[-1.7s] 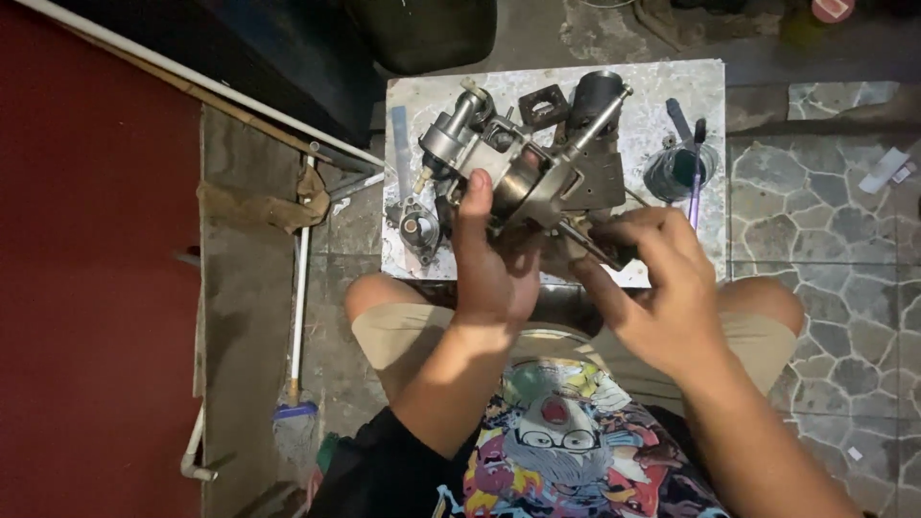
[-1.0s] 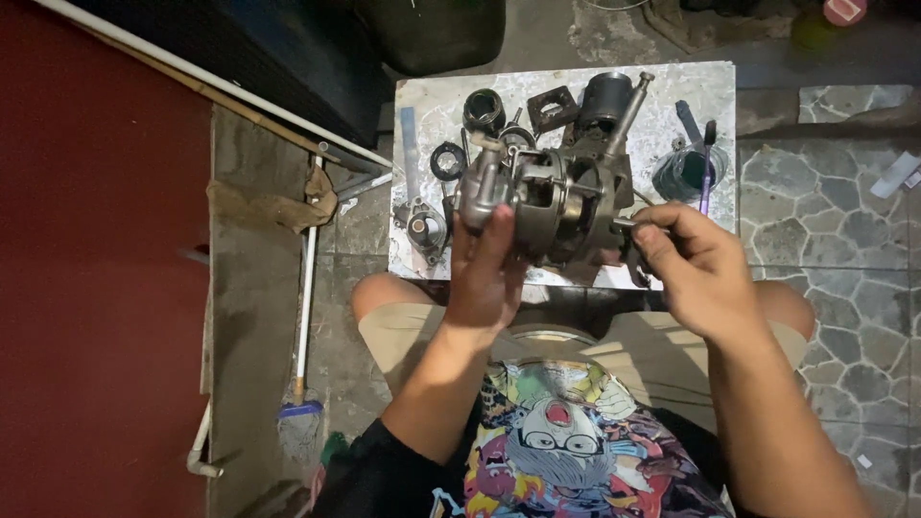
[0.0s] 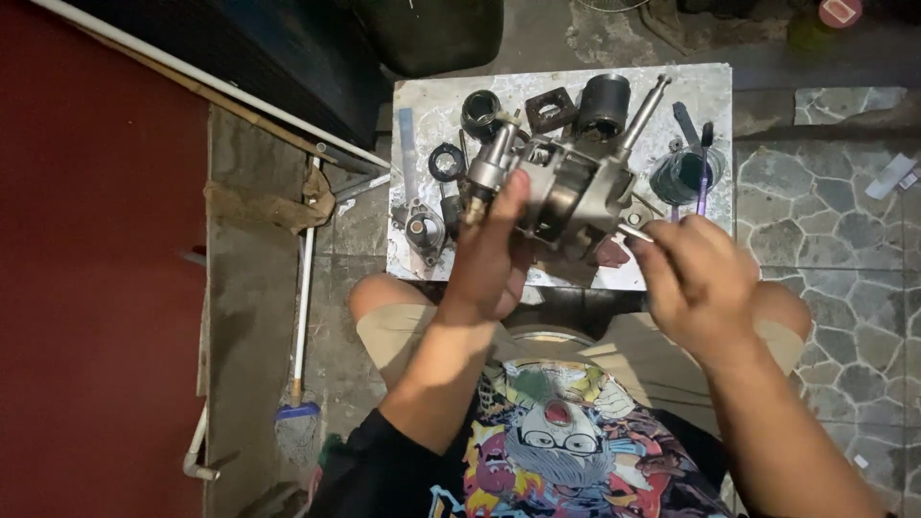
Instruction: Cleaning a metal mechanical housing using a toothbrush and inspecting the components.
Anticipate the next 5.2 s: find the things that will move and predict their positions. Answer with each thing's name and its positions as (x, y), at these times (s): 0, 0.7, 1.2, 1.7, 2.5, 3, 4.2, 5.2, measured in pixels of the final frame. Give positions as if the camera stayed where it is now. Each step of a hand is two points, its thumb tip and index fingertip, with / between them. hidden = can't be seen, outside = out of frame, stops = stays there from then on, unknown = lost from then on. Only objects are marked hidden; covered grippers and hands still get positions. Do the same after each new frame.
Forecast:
metal motor housing with shaft: (558, 196) (540, 203) (523, 207) (511, 204) (561, 170) (556, 165) (451, 244) (549, 170)
purple toothbrush: (704, 181) (704, 181) (704, 181) (704, 181) (704, 181) (704, 181) (705, 188) (865, 172)
small dark scrap of sandpaper: (649, 271) (642, 269) (604, 295) (602, 310) (622, 293) (616, 296) (639, 223) (639, 223)
left hand: (525, 186)/(538, 168) (520, 188)/(522, 140) (502, 224)/(500, 131) (493, 183)/(492, 127) (495, 177)/(471, 167) (509, 199)/(470, 162) (429, 263)/(445, 235) (597, 234)/(539, 140)
right hand: (643, 240)/(639, 241) (614, 250)/(616, 232) (590, 261)/(591, 279) (585, 256)/(578, 272) (617, 233)/(612, 264) (609, 242)/(606, 267) (678, 216)/(703, 206) (877, 195)/(910, 160)

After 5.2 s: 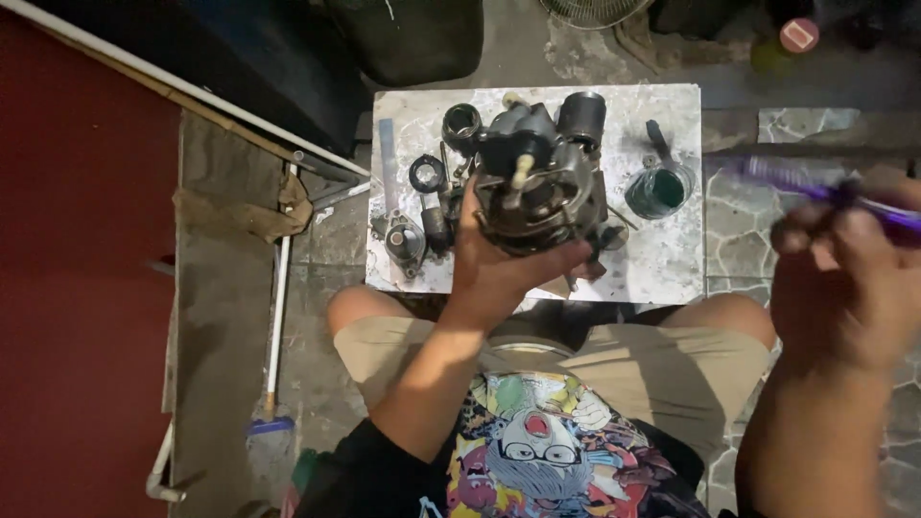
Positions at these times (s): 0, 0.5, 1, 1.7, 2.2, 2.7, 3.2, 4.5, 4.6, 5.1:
metal motor housing with shaft: (532, 187) (543, 208) (550, 206) (559, 210) (559, 209) (559, 209) (543, 206) (528, 185) stops
purple toothbrush: (827, 193) (735, 274) (729, 258) (708, 260) (678, 265) (639, 266) (626, 262) (594, 286) (590, 271) (573, 283)
left hand: (580, 252)/(522, 156) (589, 267)/(503, 165) (586, 261)/(503, 167) (594, 260)/(517, 162) (597, 263)/(522, 164) (599, 269)/(517, 170) (582, 268)/(511, 176) (527, 207)/(493, 190) (526, 205)/(491, 186) (516, 204)/(460, 195)
right hand: (839, 215)/(868, 183) (807, 324)/(786, 298) (698, 285)/(705, 243) (676, 263)/(671, 246) (678, 262)/(647, 256) (635, 266)/(633, 261) (618, 276)/(608, 257) (584, 306)/(594, 291) (581, 300)/(592, 281) (552, 318)/(573, 319)

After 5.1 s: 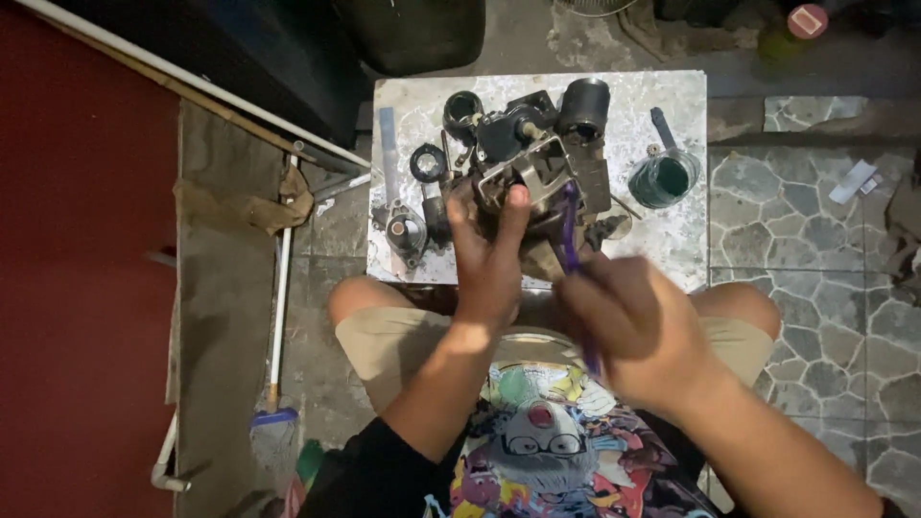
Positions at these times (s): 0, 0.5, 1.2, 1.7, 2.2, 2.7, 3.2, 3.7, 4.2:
metal motor housing with shaft: (527, 173) (519, 172) (521, 169) (523, 173) (533, 190) (555, 197) (574, 198) (577, 200) (568, 204)
purple toothbrush: (574, 273) (575, 288) (569, 296) (574, 289) (735, 261) (726, 277) (692, 274) (642, 283) (706, 285)
left hand: (516, 193)/(460, 186) (522, 200)/(491, 177) (506, 197)/(484, 168) (512, 196)/(485, 177) (501, 197)/(493, 175) (531, 200)/(520, 180) (553, 206)/(531, 178) (563, 210)/(532, 179) (542, 206)/(536, 186)
right hand: (553, 309)/(574, 310) (560, 328)/(568, 298) (544, 329)/(560, 322) (555, 319)/(565, 300) (867, 319)/(799, 290) (740, 290)/(741, 274) (706, 287)/(699, 269) (637, 290)/(633, 281) (698, 295)/(696, 281)

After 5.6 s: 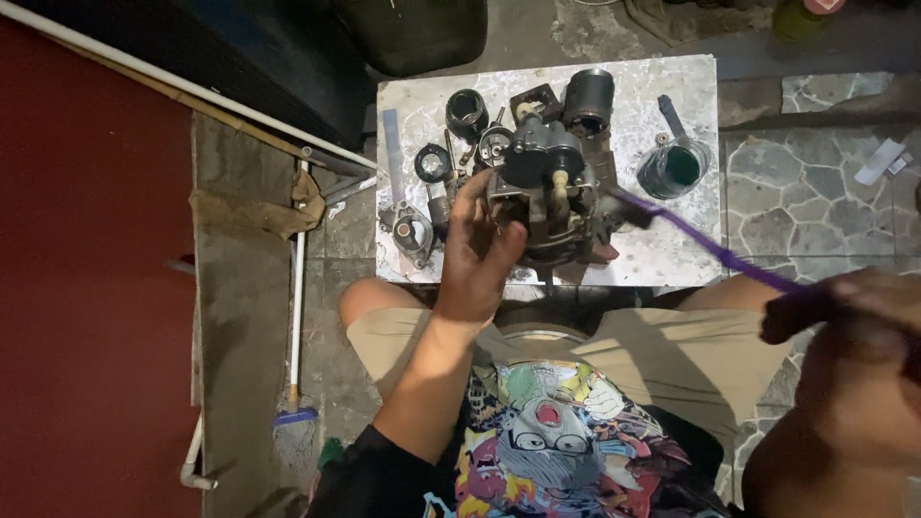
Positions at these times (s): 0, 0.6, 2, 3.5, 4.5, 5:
metal motor housing with shaft: (547, 201) (550, 199) (492, 201) (414, 177) (555, 206) (565, 210)
purple toothbrush: (763, 275) (752, 281) (698, 174) (823, 148) (750, 234) (746, 240)
left hand: (515, 229)/(502, 176) (518, 227)/(502, 176) (465, 220)/(461, 189) (378, 208)/(393, 154) (537, 245)/(511, 178) (533, 235)/(524, 175)
right hand: (886, 345)/(849, 296) (807, 292)/(791, 285) (698, 181)/(700, 176) (862, 148)/(865, 155) (742, 216)/(741, 207) (739, 223)/(723, 222)

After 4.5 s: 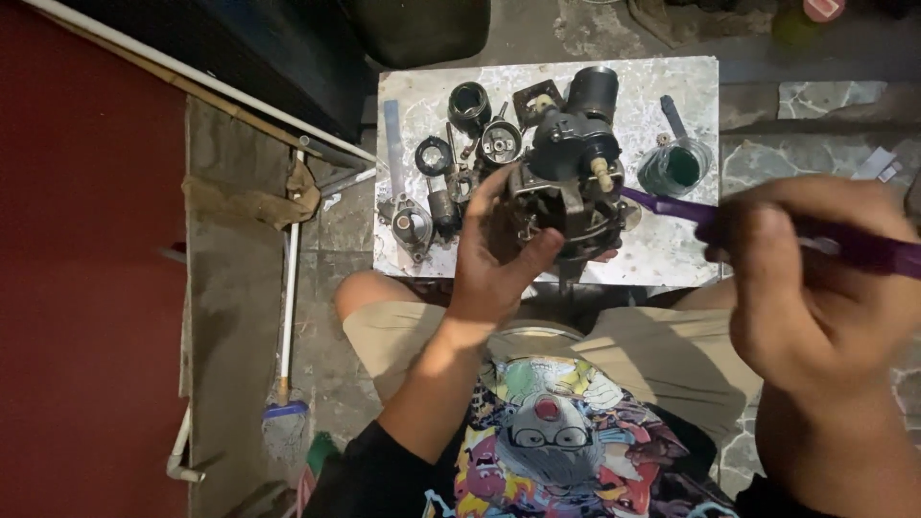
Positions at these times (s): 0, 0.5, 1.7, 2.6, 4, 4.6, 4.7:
purple toothbrush: (770, 230) (765, 236) (744, 241) (722, 254) (743, 217) (743, 212) (738, 208)
left hand: (549, 237)/(522, 170) (546, 227)/(535, 167) (527, 228)/(526, 173) (548, 244)/(535, 183) (526, 240)/(521, 174) (511, 228)/(509, 174) (509, 225)/(512, 173)
right hand: (762, 212)/(760, 202) (760, 218)/(742, 217) (780, 265)/(752, 244) (716, 263)/(705, 249) (769, 215)/(756, 216) (808, 215)/(800, 206) (791, 214)/(787, 205)

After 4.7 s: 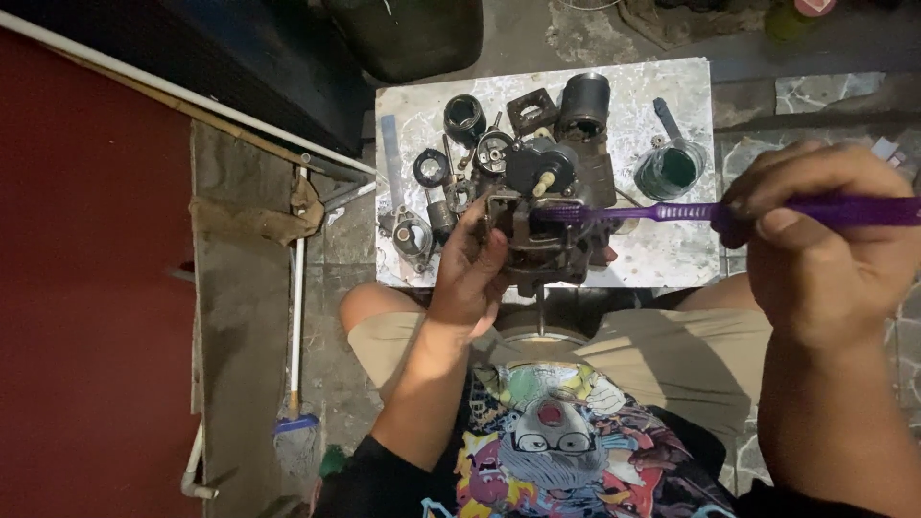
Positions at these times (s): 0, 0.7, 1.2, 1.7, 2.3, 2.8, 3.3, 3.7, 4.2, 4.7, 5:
metal motor housing with shaft: (543, 219) (555, 223) (544, 206) (542, 207) (535, 227) (549, 214) (527, 207) (530, 208) (490, 209) (478, 217) (480, 210)
purple toothbrush: (719, 211) (730, 218) (716, 210) (702, 224) (738, 223) (701, 251) (702, 250) (700, 246) (817, 143) (686, 175) (681, 175)
left hand: (500, 237)/(502, 185) (519, 235)/(530, 193) (548, 249)/(497, 191) (551, 246)/(496, 195) (496, 244)/(515, 198) (545, 265)/(510, 204) (518, 246)/(497, 199) (528, 238)/(503, 202) (466, 223)/(464, 206) (440, 228)/(449, 220) (446, 217)/(454, 211)
right hand: (771, 216)/(766, 208) (733, 223)/(727, 216) (744, 216)/(745, 207) (725, 239)/(723, 231) (835, 236)/(815, 214) (710, 247)/(700, 251) (701, 250)/(688, 242) (727, 256)/(711, 251) (848, 154)/(857, 151) (683, 204)/(695, 204) (675, 205)/(691, 198)

